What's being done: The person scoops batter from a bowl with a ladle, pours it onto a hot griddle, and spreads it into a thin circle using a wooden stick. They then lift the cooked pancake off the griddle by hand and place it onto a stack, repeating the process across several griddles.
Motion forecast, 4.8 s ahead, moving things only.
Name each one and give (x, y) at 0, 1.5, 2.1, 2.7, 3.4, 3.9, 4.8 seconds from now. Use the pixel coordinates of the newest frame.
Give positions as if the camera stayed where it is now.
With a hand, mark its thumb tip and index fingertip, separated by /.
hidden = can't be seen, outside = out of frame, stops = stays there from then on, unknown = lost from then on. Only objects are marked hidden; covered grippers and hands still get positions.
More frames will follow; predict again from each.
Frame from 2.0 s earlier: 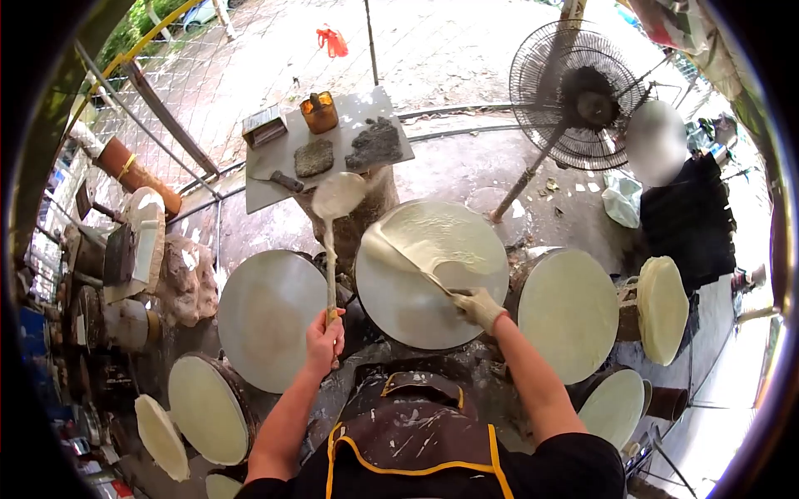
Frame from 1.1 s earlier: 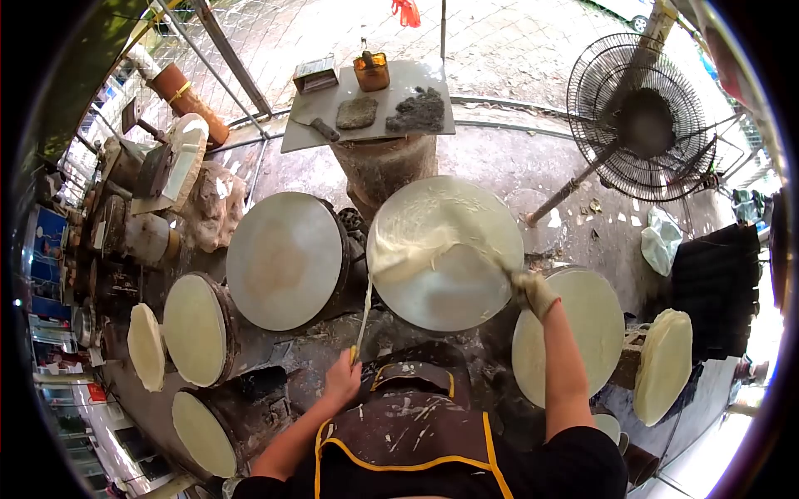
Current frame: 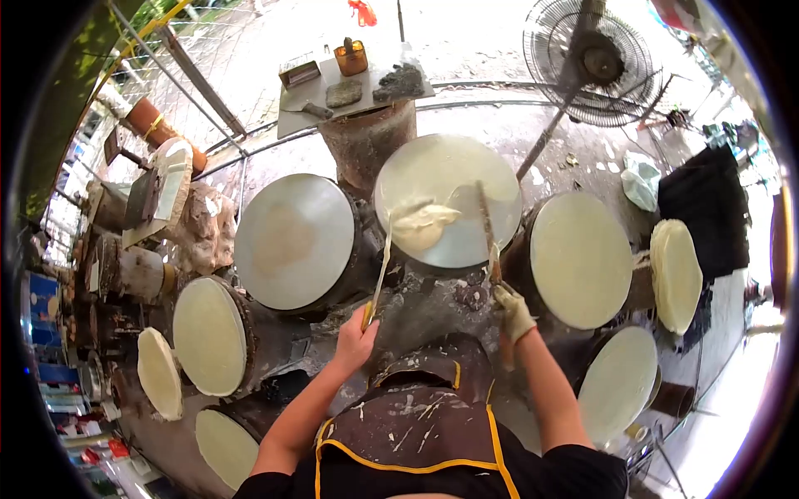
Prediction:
long-handled metal ladle: (386, 258) (351, 303) (402, 291) (382, 282) (418, 296) (430, 249) (294, 270)
wooden spreader stick: (493, 256) (480, 272) (491, 262) (490, 251) (493, 222) (472, 276) (463, 247)
left hand: (377, 322)/(370, 308) (366, 366)/(366, 358) (409, 361)/(410, 351) (380, 339)/(381, 334) (415, 332)/(414, 335) (444, 291)/(437, 291) (316, 327)/(317, 328)
right hand: (498, 285)/(492, 285) (480, 291)/(482, 286) (499, 295)/(498, 290) (485, 257)/(484, 250) (499, 239)/(495, 234) (475, 290)/(468, 293) (470, 271)/(466, 262)

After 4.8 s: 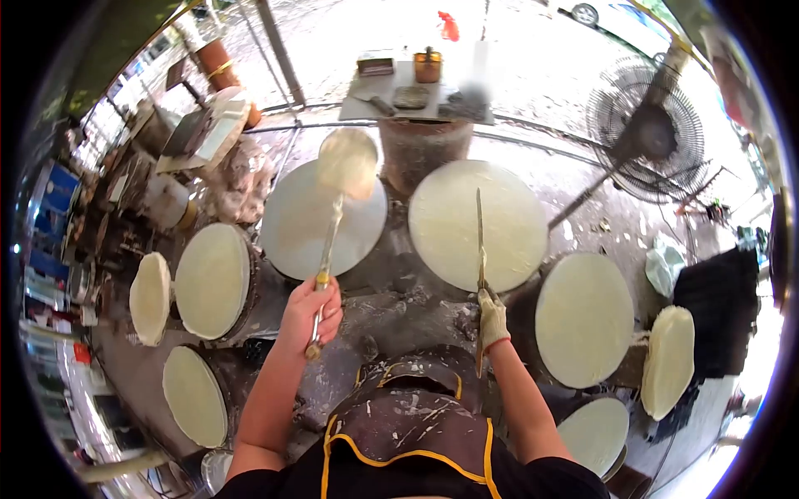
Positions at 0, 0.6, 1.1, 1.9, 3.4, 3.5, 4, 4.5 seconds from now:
long-handled metal ladle: (332, 231) (329, 189) (295, 188) (266, 217) (210, 320) (214, 326) (224, 330) (232, 326)
wooden spreader stick: (482, 268) (373, 228) (353, 215) (343, 215) (345, 249) (353, 239) (361, 209) (341, 234)
left hand: (334, 288)/(334, 290) (316, 231)/(313, 225) (277, 230)/(279, 216) (245, 257)/(250, 238) (244, 349)/(241, 345) (249, 357)/(245, 350) (260, 359)/(256, 353) (261, 361)/(259, 354)
right hand: (482, 291)/(481, 283) (374, 251)/(382, 242) (352, 233)/(358, 234) (346, 230)/(351, 225) (369, 242)/(371, 248) (374, 222)/(378, 230) (366, 206)/(367, 212) (363, 234)/(367, 240)

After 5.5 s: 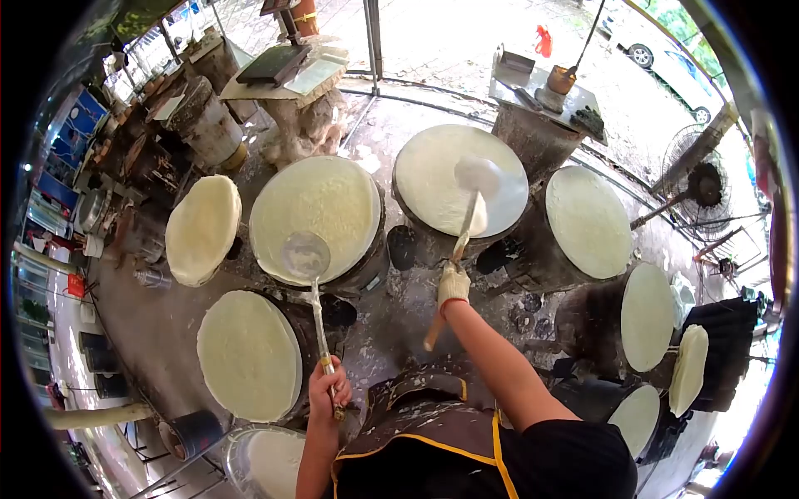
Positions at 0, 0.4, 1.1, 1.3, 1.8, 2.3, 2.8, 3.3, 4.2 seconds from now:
long-handled metal ladle: (316, 308) (345, 303) (489, 258) (488, 255) (449, 263) (452, 258) (467, 270) (458, 238) (402, 373)
wooden spreader stick: (457, 253) (460, 253) (509, 240) (516, 257) (527, 225) (507, 199) (502, 204) (521, 235) (521, 233)
left hand: (336, 373)/(337, 360) (364, 362)/(365, 352) (503, 316)/(504, 308) (500, 309)/(501, 301) (458, 316)/(460, 307) (461, 301)/(458, 295) (478, 306)/(477, 304) (478, 272)/(470, 272) (430, 397)/(429, 400)
right hand: (447, 262)/(445, 263) (467, 268)/(467, 269) (523, 258)/(523, 258) (534, 277)/(531, 275) (523, 231)/(520, 226) (516, 211)/(513, 210) (511, 212)/(506, 210) (528, 253)/(521, 256) (519, 247)/(515, 245)

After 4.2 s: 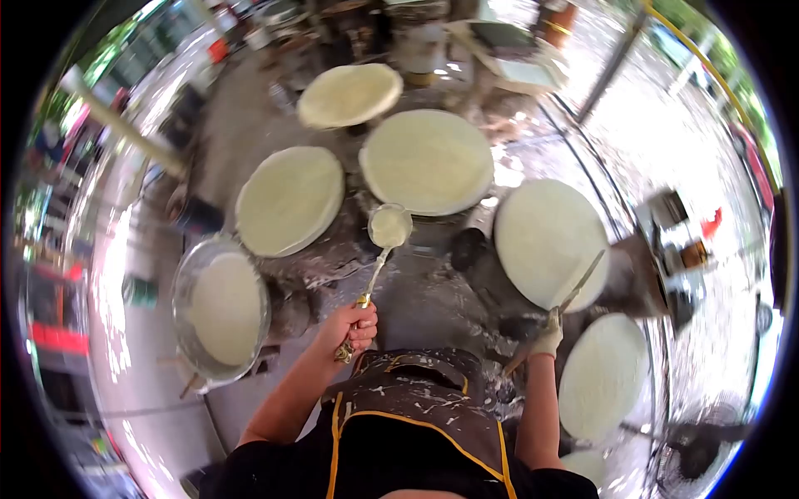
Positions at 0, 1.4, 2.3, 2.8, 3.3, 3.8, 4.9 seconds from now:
long-handled metal ladle: (377, 269) (206, 250) (251, 209) (224, 229) (208, 237) (201, 244) (221, 323)
wooden spreader stick: (562, 306) (359, 151) (482, 193) (401, 55) (331, 10) (332, 110) (227, 294)
thin round pancake: (290, 201) (304, 191) (422, 162) (373, 101) (375, 80) (343, 93) (350, 91)
thin round pancake: (426, 161) (426, 161) (395, 128) (372, 105) (372, 82) hidden hidden
left hand: (372, 309)/(369, 312) (209, 269)/(211, 268) (244, 234)/(250, 233) (220, 252)/(227, 250) (212, 256)/(216, 255) (205, 261)/(209, 259) (234, 344)/(234, 345)
right hand: (550, 313)/(549, 310) (348, 165)/(350, 166) (474, 180)/(475, 185) (390, 80)/(398, 82) (364, 28)/(368, 23) (353, 109)/(355, 109) (230, 289)/(239, 293)

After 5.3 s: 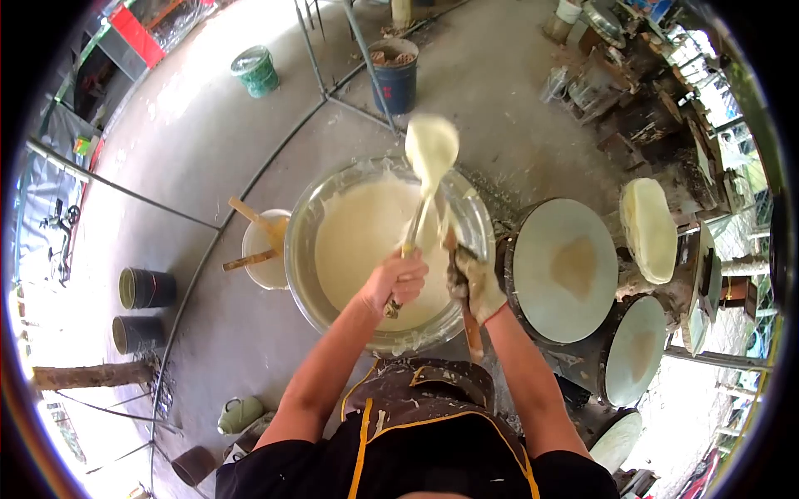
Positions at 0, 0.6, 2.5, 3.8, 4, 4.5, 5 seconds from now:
long-handled metal ladle: (419, 212) (551, 333) (659, 297) (639, 292) (636, 282) (604, 341) (601, 359)
wooden spreader stick: (458, 272) (574, 319) (648, 346) (640, 342) (649, 342) (655, 355) (637, 355)
left hand: (421, 261)/(415, 258) (529, 369)/(518, 370) (639, 292)/(645, 287) (611, 314)/(619, 303) (611, 321)/(609, 312) (575, 374)/(578, 363) (569, 390)/(573, 376)
right hand: (458, 254)/(451, 255) (576, 338)/(574, 325) (640, 358)/(635, 353) (640, 354)/(635, 350) (648, 355)/(642, 353) (656, 358)/(651, 356) (638, 370)/(633, 372)

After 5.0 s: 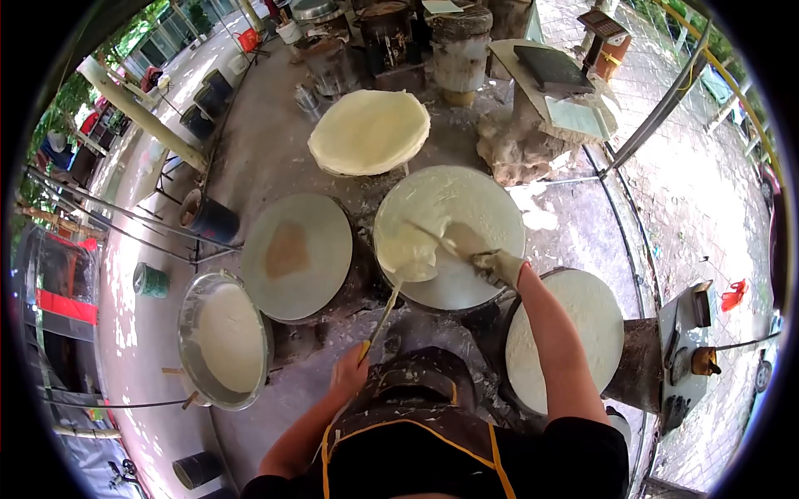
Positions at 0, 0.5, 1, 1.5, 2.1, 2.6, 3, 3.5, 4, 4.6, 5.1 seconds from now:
long-handled metal ladle: (391, 302) (368, 296) (246, 259) (228, 289) (273, 320) (320, 326) (315, 310) (345, 320) (369, 330) (407, 286) (360, 308)
wooden spreader stick: (457, 251) (469, 297) (398, 304) (386, 296) (451, 315) (433, 331) (481, 281) (490, 295) (477, 266) (436, 310) (459, 303)
left hand: (366, 359)/(362, 344) (339, 342)/(338, 330) (245, 316)/(248, 316) (230, 338)/(233, 329) (281, 370)/(285, 359) (320, 384)/(322, 373) (310, 361)/(313, 352) (330, 358)/(333, 354) (355, 362)/(352, 367) (415, 323)/(408, 321) (352, 341)/(350, 341)
right hand: (481, 261)/(480, 268) (477, 312)/(474, 314) (388, 307)/(394, 305) (383, 303)/(386, 302) (443, 322)/(442, 323) (438, 358)/(444, 351) (475, 289)/(483, 280) (481, 303)/(484, 297) (480, 282)/(477, 274) (443, 326)/(440, 323) (456, 315)/(459, 306)

